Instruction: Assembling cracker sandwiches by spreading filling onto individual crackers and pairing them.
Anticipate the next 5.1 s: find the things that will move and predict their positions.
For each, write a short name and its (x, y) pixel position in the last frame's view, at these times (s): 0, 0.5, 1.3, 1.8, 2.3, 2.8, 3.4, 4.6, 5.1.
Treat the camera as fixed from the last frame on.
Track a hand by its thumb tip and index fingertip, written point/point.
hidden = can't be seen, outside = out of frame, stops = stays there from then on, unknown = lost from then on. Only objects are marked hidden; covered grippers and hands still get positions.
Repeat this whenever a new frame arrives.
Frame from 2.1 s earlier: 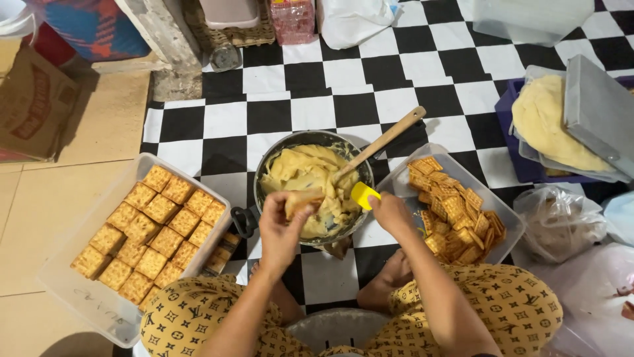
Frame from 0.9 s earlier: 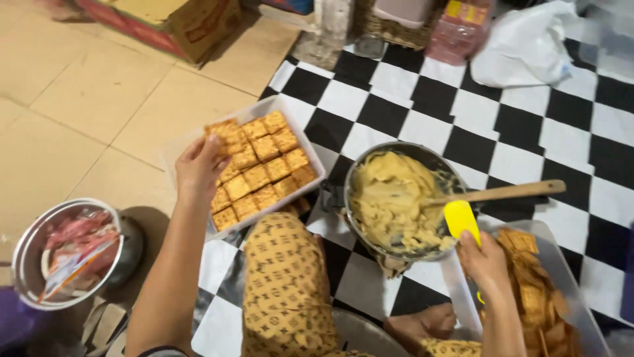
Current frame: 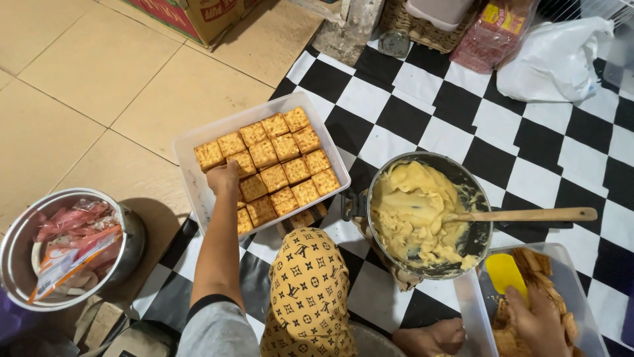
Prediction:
filled cracker sandwich: (220, 172) (219, 178) (220, 179) (221, 185) stops
yellow spatula: (507, 277) (509, 286) (507, 284) (502, 285) (551, 292) outside outside (423, 224) (403, 228)
square cracker: hidden hidden hidden hidden hidden hidden (519, 334) (357, 215) (358, 215)
left hand: (231, 162)/(232, 172) (250, 173)/(227, 157) (254, 165)/(231, 157) (242, 193)/(235, 190) (251, 164)/(222, 153) (513, 304)/(521, 308) (511, 330)/(506, 323) (347, 212)/(351, 211) (347, 216)/(348, 215)
right hand: (513, 293)/(514, 303) (513, 299)/(515, 320) (511, 296)/(511, 314) (508, 299)/(510, 317) (556, 315)/(555, 309) outside outside (434, 234)/(441, 224) (405, 229)/(409, 231)

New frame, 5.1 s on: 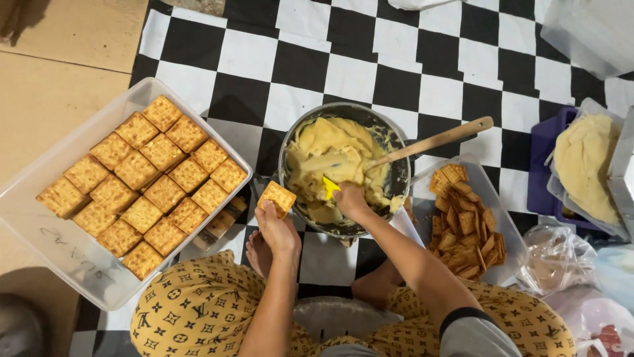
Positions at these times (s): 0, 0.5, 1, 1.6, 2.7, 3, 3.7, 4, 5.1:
yellow spatula: (331, 188) (323, 193) (314, 189) (340, 172) (407, 212) (404, 187) (382, 216) (385, 200) (367, 215)
square cracker: (277, 198) (272, 199) (272, 198) (285, 200) (366, 202) (350, 192) (339, 204) (335, 208) (336, 222)
left hand: (266, 204)/(267, 201) (260, 200)/(261, 197) (260, 200)/(262, 201) (271, 200)/(274, 192) (342, 219)/(360, 191) (331, 210)/(345, 182) (315, 202)/(329, 191) (316, 207)/(327, 194) (315, 216)/(325, 209)
right hand: (333, 190)/(339, 189) (324, 196)/(326, 202) (316, 195)/(317, 197) (342, 180)/(337, 176) (439, 236)/(433, 224) (434, 218)/(424, 203) (411, 235)/(401, 220) (411, 213)/(404, 204) (392, 229)/(382, 216)

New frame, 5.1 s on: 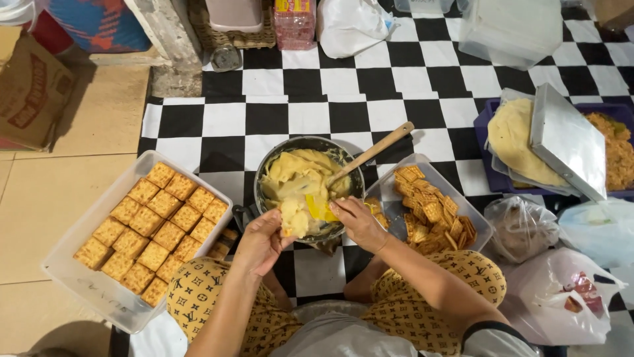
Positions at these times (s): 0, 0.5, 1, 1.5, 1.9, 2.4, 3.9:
yellow spatula: (321, 208) (332, 217) (332, 217) (332, 217) hidden hidden hidden
square cracker: (294, 218) (282, 213) (293, 209) (296, 212) (298, 219) (304, 225) (306, 228)
square cracker: hidden (375, 208) (366, 208) (384, 161) (328, 213) (305, 220) (307, 231)
left hand: (275, 216)/(284, 210) (262, 211)/(272, 204) (274, 211)/(284, 205) (277, 213)/(288, 205) (278, 221)/(286, 216) (305, 230)/(298, 218) (313, 241)/(300, 226)
right hand: (341, 213)/(328, 204) (390, 197)/(386, 187) (374, 210)/(376, 201) (391, 180)/(387, 172) (341, 217)/(344, 202) (320, 223)/(327, 220) (313, 237)/(318, 221)

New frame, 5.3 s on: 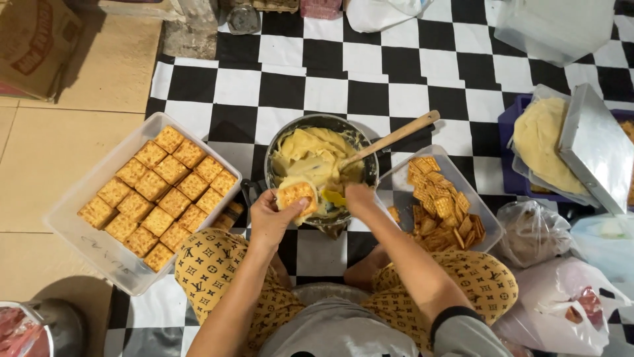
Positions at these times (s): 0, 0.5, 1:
right hand: (352, 199)/(352, 195) (349, 200)/(351, 190) (352, 214)/(351, 209)

